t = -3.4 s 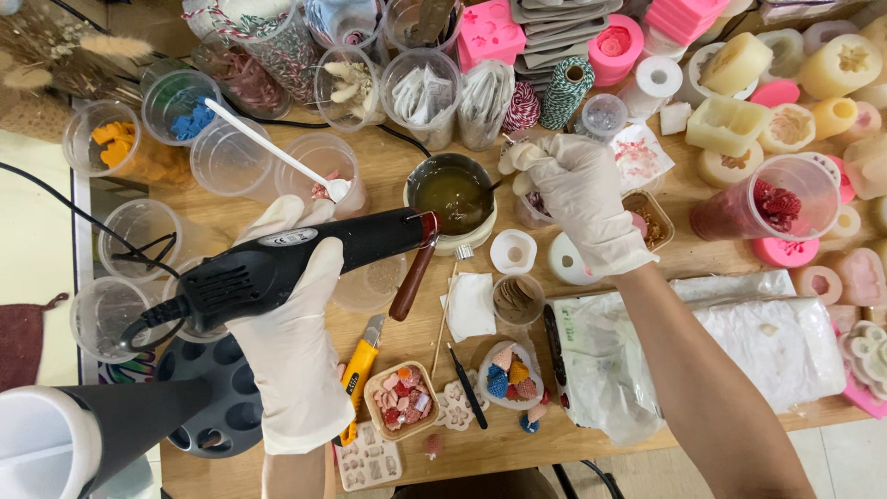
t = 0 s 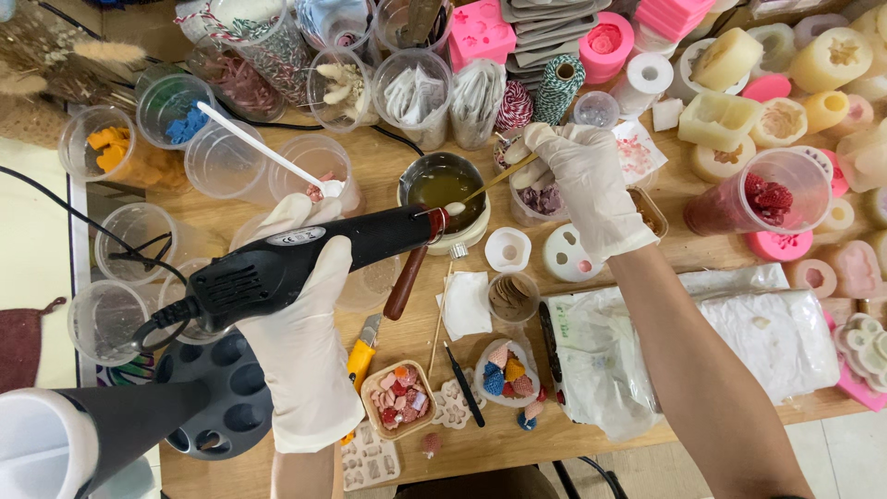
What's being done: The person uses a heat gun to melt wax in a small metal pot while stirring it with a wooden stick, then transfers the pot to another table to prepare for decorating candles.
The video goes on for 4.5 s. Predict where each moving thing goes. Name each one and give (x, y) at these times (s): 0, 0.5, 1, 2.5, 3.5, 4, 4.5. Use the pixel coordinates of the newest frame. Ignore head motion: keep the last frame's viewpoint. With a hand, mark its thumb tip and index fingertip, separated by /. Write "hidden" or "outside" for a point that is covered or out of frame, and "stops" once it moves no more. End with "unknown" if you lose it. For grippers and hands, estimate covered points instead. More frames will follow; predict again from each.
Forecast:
thin golden stirring stick: (496, 180) (493, 178) (486, 196) (476, 193) (477, 199) (480, 160) (486, 194)
right hand: (534, 129)/(518, 147) (531, 129)/(516, 149) (511, 149)/(501, 171) (507, 150)/(490, 168) (502, 154)/(488, 174) (528, 133)/(509, 143) (516, 148)/(503, 168)

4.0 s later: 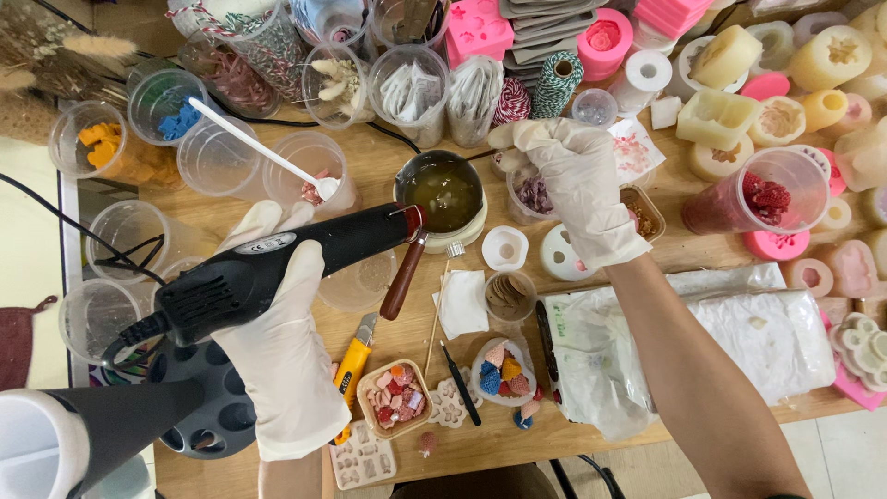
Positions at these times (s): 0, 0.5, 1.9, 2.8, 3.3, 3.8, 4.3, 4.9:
black heat gun with red nozzle: hidden (285, 265) (296, 275) (210, 267) hidden (14, 267) outside outside
thin golden stirring stick: (478, 155) (484, 190) (467, 178) stops
right hand: (527, 128)/(508, 138) (514, 143)/(501, 164) (292, 349)/(221, 233) (375, 335)/(381, 237) (324, 277)/(311, 256) (208, 358)/(215, 318) (277, 401)/(299, 364) (490, 173)/(473, 148)

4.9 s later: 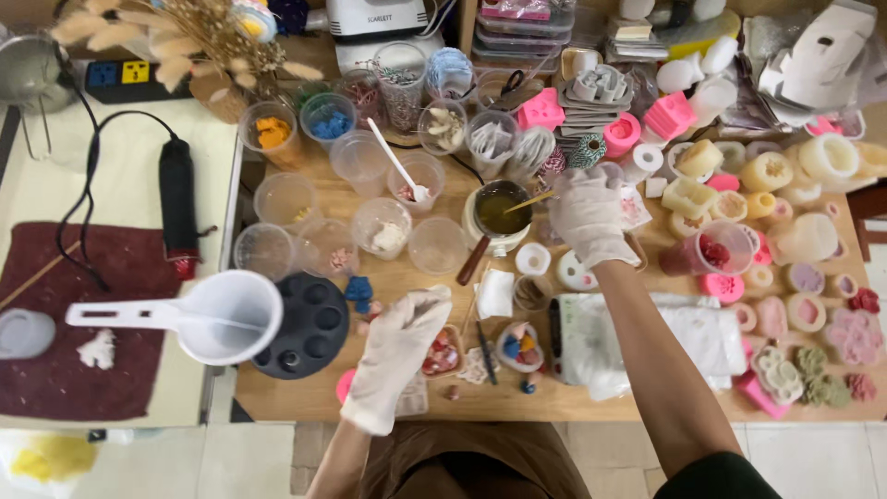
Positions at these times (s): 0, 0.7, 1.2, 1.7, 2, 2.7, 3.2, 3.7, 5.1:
small metal pot with wooden handle: (502, 209) (502, 209) (499, 210) (500, 205) (497, 207) (439, 241) (209, 434) outside outside
thin golden stirring stick: (529, 201) (532, 204) (526, 215) (527, 202) (531, 204) (478, 255) outside outside outside
left hand: (443, 308)/(446, 299) (494, 285)/(467, 255) (504, 289)/(495, 274) (517, 275)/(516, 269) (508, 252)/(517, 263) (430, 312)/(446, 330) outside outside outside
right hand: (559, 193)/(551, 177) (539, 205)/(529, 205) (541, 217)/(530, 215) (545, 208)/(539, 202) (546, 215)/(535, 208) (515, 231)/(501, 236) (247, 404)/(230, 408) outside (42, 302)/(47, 269)

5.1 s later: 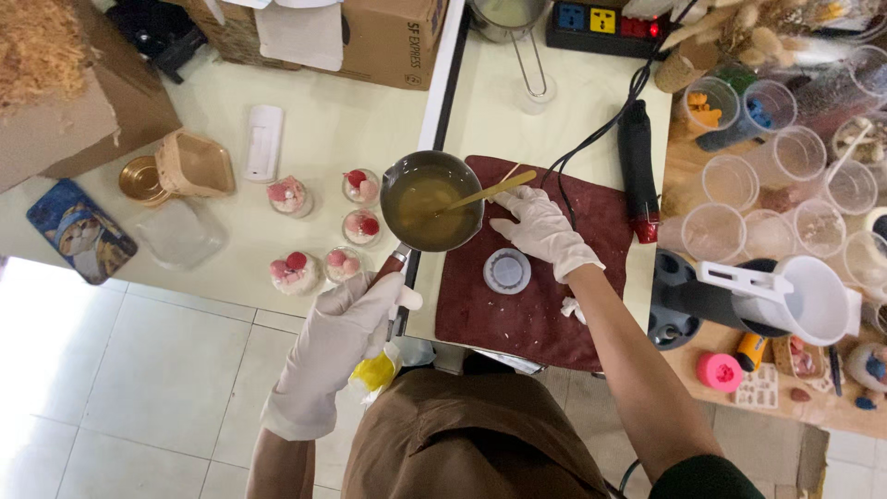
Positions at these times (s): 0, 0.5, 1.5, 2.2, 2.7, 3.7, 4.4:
small metal pot with wooden handle: (431, 202) (442, 212) (471, 240) (467, 231) (470, 232) (470, 228) (479, 226)
thin golden stirring stick: (485, 194) (485, 194) (497, 249) (523, 235) (530, 238) (532, 232) (536, 230)
left hand: (391, 289)/(407, 311) (394, 282)/(407, 306) (441, 302)/(444, 315) (441, 294)/(430, 307) (448, 292)/(431, 295) (443, 290)/(429, 292) (449, 287)/(431, 289)
right hand: (500, 231)/(497, 199) (482, 301)/(525, 237) (519, 246)/(511, 238) (557, 242)/(545, 234) (564, 243)/(553, 234) (566, 240)/(554, 234) (573, 237)/(561, 230)

